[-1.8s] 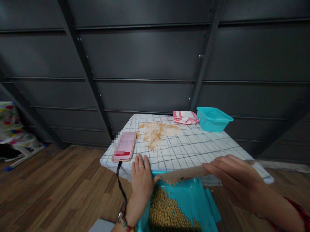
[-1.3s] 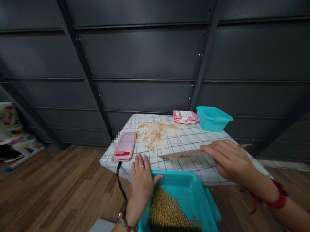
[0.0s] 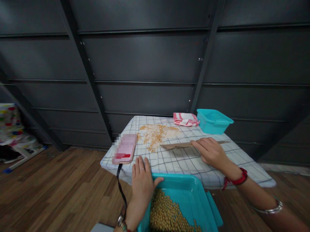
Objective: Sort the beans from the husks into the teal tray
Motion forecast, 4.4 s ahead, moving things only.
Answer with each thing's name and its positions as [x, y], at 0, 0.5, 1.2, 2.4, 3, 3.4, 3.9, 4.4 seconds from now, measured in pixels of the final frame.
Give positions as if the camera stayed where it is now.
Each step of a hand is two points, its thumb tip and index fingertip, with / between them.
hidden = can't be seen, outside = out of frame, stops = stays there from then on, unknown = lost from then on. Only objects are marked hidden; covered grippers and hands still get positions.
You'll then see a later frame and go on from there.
brown cardboard piece: [190, 145] [179, 127] [182, 132] [181, 136] [179, 137] [176, 140] [173, 142] [178, 144]
right hand: [203, 148]/[190, 143] [191, 128]/[181, 124] [194, 133]/[184, 128] [193, 136]/[183, 133] [194, 135]/[184, 133] [190, 139]/[178, 137] [188, 141]/[175, 138] [194, 143]/[183, 140]

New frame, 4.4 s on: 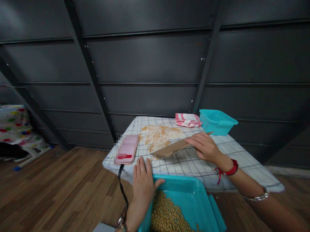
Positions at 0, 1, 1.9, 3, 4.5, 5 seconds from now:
brown cardboard piece: [178, 146] [179, 150] [178, 147] [182, 150] [178, 149] [181, 152]

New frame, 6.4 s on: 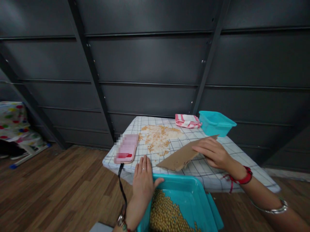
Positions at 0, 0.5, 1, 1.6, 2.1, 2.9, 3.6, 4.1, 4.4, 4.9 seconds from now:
brown cardboard piece: [186, 153] [182, 153] [181, 153] [187, 158] [193, 158] [208, 160] [213, 177] [201, 149] [193, 147] [194, 149]
right hand: [206, 151]/[191, 149] [201, 150]/[186, 148] [201, 150]/[187, 148] [208, 154]/[193, 152] [212, 157]/[197, 155] [233, 162]/[215, 155] [241, 178]/[217, 172] [218, 149]/[204, 142] [206, 148]/[192, 142] [210, 151]/[195, 146]

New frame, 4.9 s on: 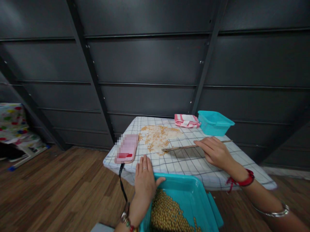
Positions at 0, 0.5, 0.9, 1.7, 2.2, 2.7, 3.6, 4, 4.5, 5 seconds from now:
brown cardboard piece: [193, 146] [189, 146] [189, 150] [191, 150] [192, 153] [193, 157] [204, 149] [200, 143] [205, 152] [210, 168]
right hand: [207, 148]/[193, 143] [204, 147]/[189, 143] [205, 150]/[191, 145] [209, 151]/[194, 147] [210, 154]/[195, 151] [213, 157]/[198, 154] [224, 150]/[211, 145] [212, 144]/[199, 139] [220, 153]/[205, 147] [234, 171]/[217, 168]

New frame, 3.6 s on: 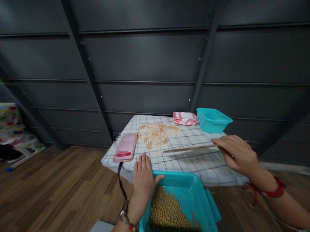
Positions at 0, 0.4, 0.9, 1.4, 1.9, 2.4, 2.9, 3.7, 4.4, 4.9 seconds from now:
brown cardboard piece: [201, 147] [198, 140] [203, 150] [207, 165] [203, 167] [190, 152] [192, 134] [188, 134] [188, 136] [189, 139]
right hand: [222, 148]/[208, 142] [209, 142]/[197, 137] [218, 150]/[202, 145] [232, 168]/[214, 165] [228, 169]/[210, 165] [204, 157]/[190, 152] [206, 136]/[194, 131] [199, 136]/[188, 131] [201, 138]/[189, 133] [201, 141]/[189, 138]

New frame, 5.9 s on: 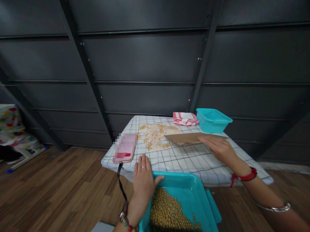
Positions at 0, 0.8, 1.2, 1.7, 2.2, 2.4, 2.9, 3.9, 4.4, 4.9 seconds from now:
brown cardboard piece: [194, 139] [199, 144] [197, 151] [198, 150] [198, 153] [201, 156] [202, 155] [200, 159] [198, 161] [195, 152]
right hand: [209, 143]/[197, 140] [217, 150]/[203, 145] [217, 155]/[203, 151] [217, 155]/[203, 151] [218, 156]/[205, 154] [224, 161]/[209, 158] [224, 160]/[207, 155] [225, 163]/[207, 158] [220, 166]/[201, 161] [216, 156]/[198, 151]

